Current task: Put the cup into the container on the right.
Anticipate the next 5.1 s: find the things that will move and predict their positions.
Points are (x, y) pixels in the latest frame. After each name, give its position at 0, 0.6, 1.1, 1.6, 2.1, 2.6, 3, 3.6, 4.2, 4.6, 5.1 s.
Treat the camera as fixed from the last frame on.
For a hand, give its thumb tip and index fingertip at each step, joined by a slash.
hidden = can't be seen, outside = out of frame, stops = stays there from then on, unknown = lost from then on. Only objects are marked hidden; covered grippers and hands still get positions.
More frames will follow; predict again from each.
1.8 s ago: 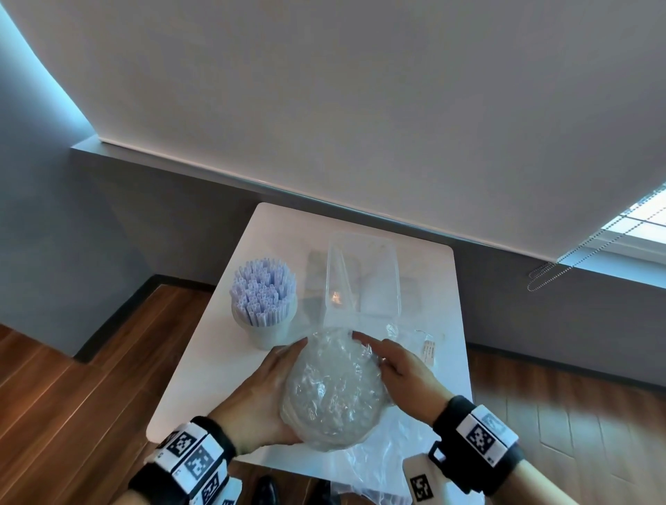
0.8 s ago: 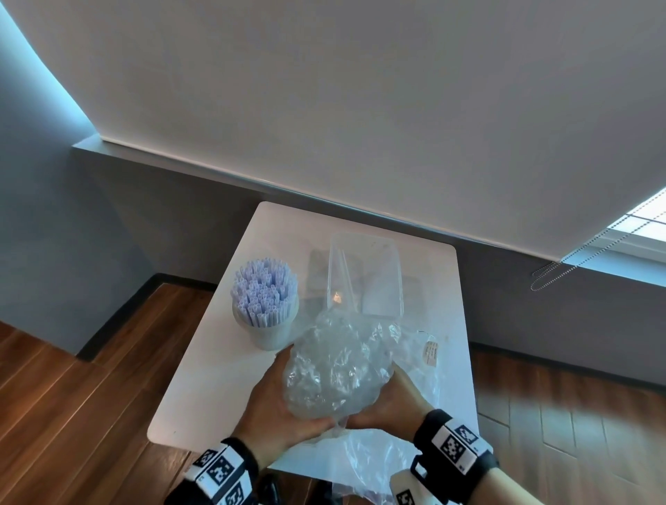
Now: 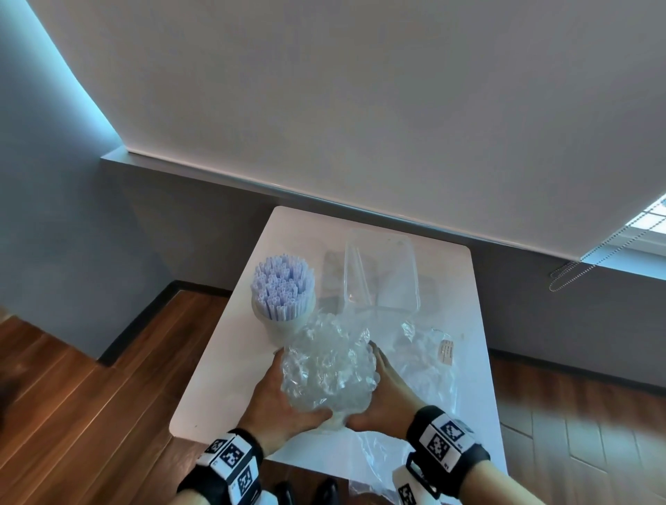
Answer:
bagged bundle of clear straws: (330, 368) (322, 365) (323, 369) (316, 360) (319, 361) (317, 358) (316, 353) (317, 353) (318, 353) (315, 351) (312, 352)
handful of clear straws: hidden hidden hidden (364, 363) (367, 356) (361, 341) (414, 299) (360, 294) stops
left hand: (336, 420)/(308, 354) (323, 408)/(297, 354) (324, 410)/(296, 356) (323, 408)/(296, 355) (324, 407)/(297, 353) (325, 405)/(298, 352) (321, 396)/(297, 344) (320, 395)/(295, 342) (321, 396)/(295, 345) stops
right hand: (342, 421)/(355, 339) (358, 384)/(365, 336) (360, 374)/(359, 341) (358, 360)/(347, 332) (360, 322)/(361, 309) (352, 289)/(354, 283) (433, 156)/(448, 150) (352, 236)/(363, 205) (354, 348)/(348, 324) (342, 347)/(345, 326) (346, 335)/(343, 313)

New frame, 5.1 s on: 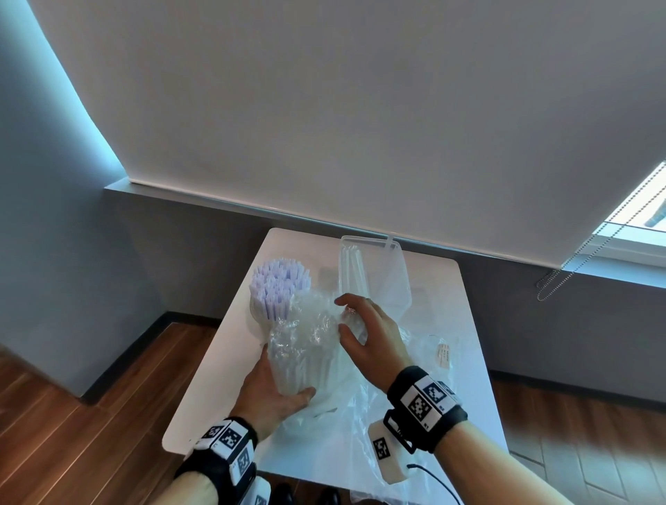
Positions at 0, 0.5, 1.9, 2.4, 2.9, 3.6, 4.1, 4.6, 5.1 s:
handful of clear straws: (349, 338) (352, 340) (358, 310) (389, 255) (383, 269) (365, 279) hidden hidden hidden
left hand: (319, 395)/(290, 351) (318, 394)/(288, 347) (318, 393)/(292, 349) (318, 394)/(292, 353) (319, 394)/(291, 352) (319, 393)/(293, 352) (317, 394)/(293, 351) (315, 396)/(291, 356) (311, 399)/(289, 367)
right hand: (342, 327)/(338, 306) (342, 325)/(345, 316) (359, 255)/(353, 247) (405, 182)/(405, 170) (363, 218)/(366, 201) (349, 266)/(346, 245) (384, 267)/(384, 248) (412, 273)/(410, 254) (331, 335)/(335, 308)

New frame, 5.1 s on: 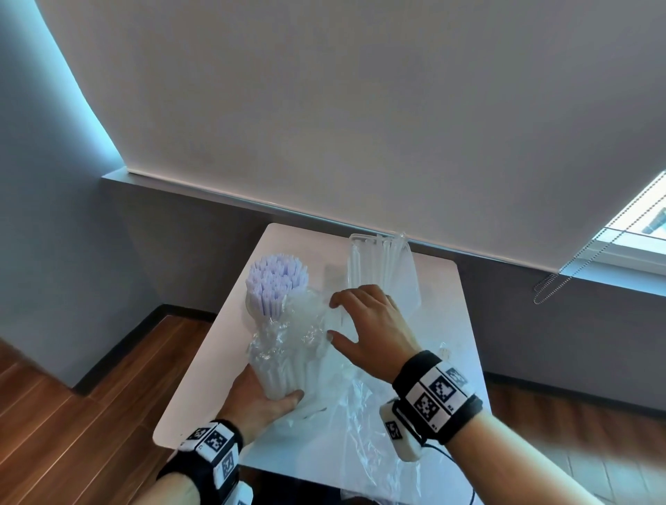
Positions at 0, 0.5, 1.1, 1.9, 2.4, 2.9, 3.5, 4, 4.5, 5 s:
bagged bundle of clear straws: (297, 350) (294, 350) (296, 351) (295, 351) (296, 353) (297, 354) (292, 359) stops
handful of clear straws: hidden (337, 341) (342, 342) (374, 275) (403, 229) (381, 277) hidden hidden hidden hidden
left hand: (305, 397)/(284, 363) (305, 397)/(283, 367) (307, 399)/(285, 368) (306, 399)/(284, 369) (307, 399)/(284, 371) (307, 399)/(285, 369) (303, 401)/(285, 379) stops
right hand: (328, 333)/(332, 305) (325, 333)/(324, 314) (332, 324)/(337, 316) (384, 209)/(395, 204) (401, 166)/(409, 159) (374, 236)/(365, 220) (314, 333)/(317, 302) (311, 333)/(314, 304) (320, 322)/(327, 311) (322, 323)/(323, 314)

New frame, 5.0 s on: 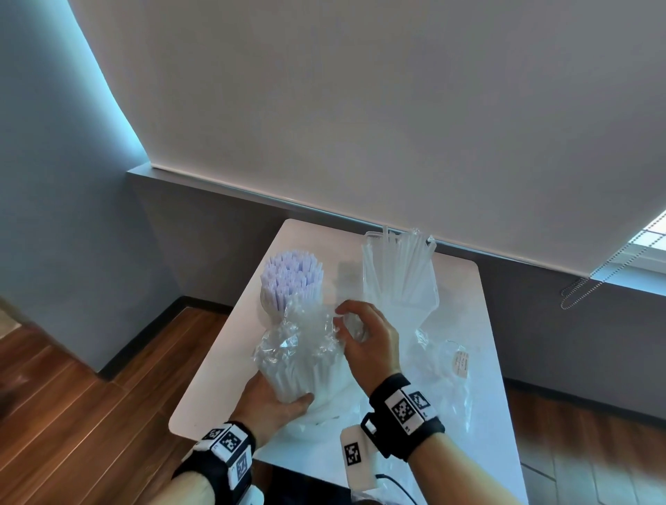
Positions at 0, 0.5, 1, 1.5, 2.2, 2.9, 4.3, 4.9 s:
bagged bundle of clear straws: (300, 356) (305, 358) (309, 357) (309, 360) (309, 362) (309, 361) (305, 365) (321, 357)
handful of clear straws: (348, 338) (389, 286) (398, 278) hidden hidden hidden hidden hidden
left hand: (315, 400)/(299, 374) (314, 400)/(300, 376) (313, 400)/(301, 378) (314, 401)/(298, 372) (313, 404)/(304, 379) (315, 402)/(302, 378) (324, 416)/(309, 369) (338, 407)/(306, 324)
right hand: (336, 321)/(337, 312) (413, 215)/(420, 212) (387, 237)/(390, 226) (360, 288)/(360, 274) (386, 266)/(380, 222) (379, 277)/(376, 223) (319, 401)/(320, 318) (335, 385)/(326, 305)

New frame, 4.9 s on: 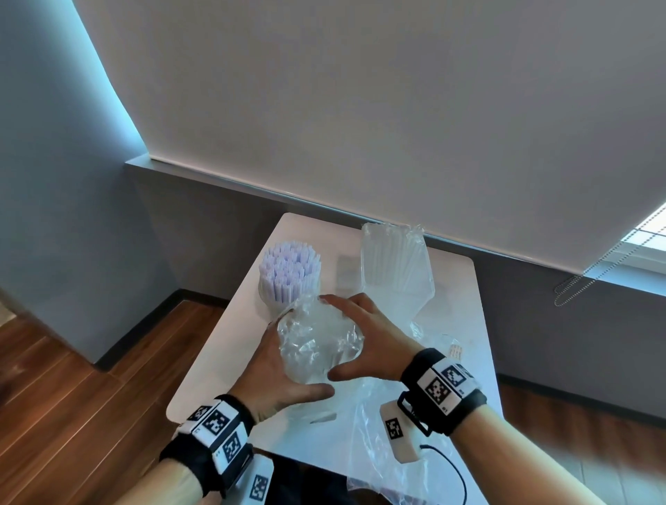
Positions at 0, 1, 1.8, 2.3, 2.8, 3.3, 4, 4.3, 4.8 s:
handful of clear straws: hidden hidden (348, 323) (348, 319) (367, 286) (412, 224) hidden hidden hidden
left hand: (334, 394)/(303, 314) (332, 387)/(301, 326) (329, 381)/(300, 324) (330, 379)/(300, 321) (331, 379)/(302, 321) (331, 380)/(300, 321) (331, 391)/(301, 326) (331, 390)/(303, 330) (330, 389)/(306, 333)
right hand: (331, 373)/(323, 295) (328, 347)/(322, 306) (332, 319)/(336, 276) (331, 304)/(340, 290) (371, 235)/(373, 213) (414, 171)/(418, 151) (347, 294)/(322, 259) (330, 332)/(319, 305) (328, 332)/(317, 314)

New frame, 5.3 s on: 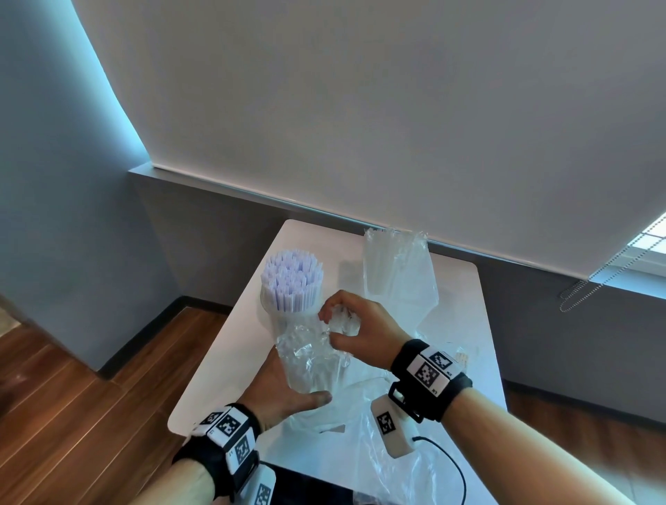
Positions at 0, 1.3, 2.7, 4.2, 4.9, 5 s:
handful of clear straws: (343, 329) (428, 215) hidden hidden hidden hidden
handful of clear straws: hidden hidden hidden (353, 335) (366, 332) (370, 341)
right hand: (329, 336)/(324, 319) (457, 147)/(480, 124) (358, 342)/(322, 296) (336, 335)/(331, 312) (352, 331)/(350, 314) (354, 339)/(357, 327)

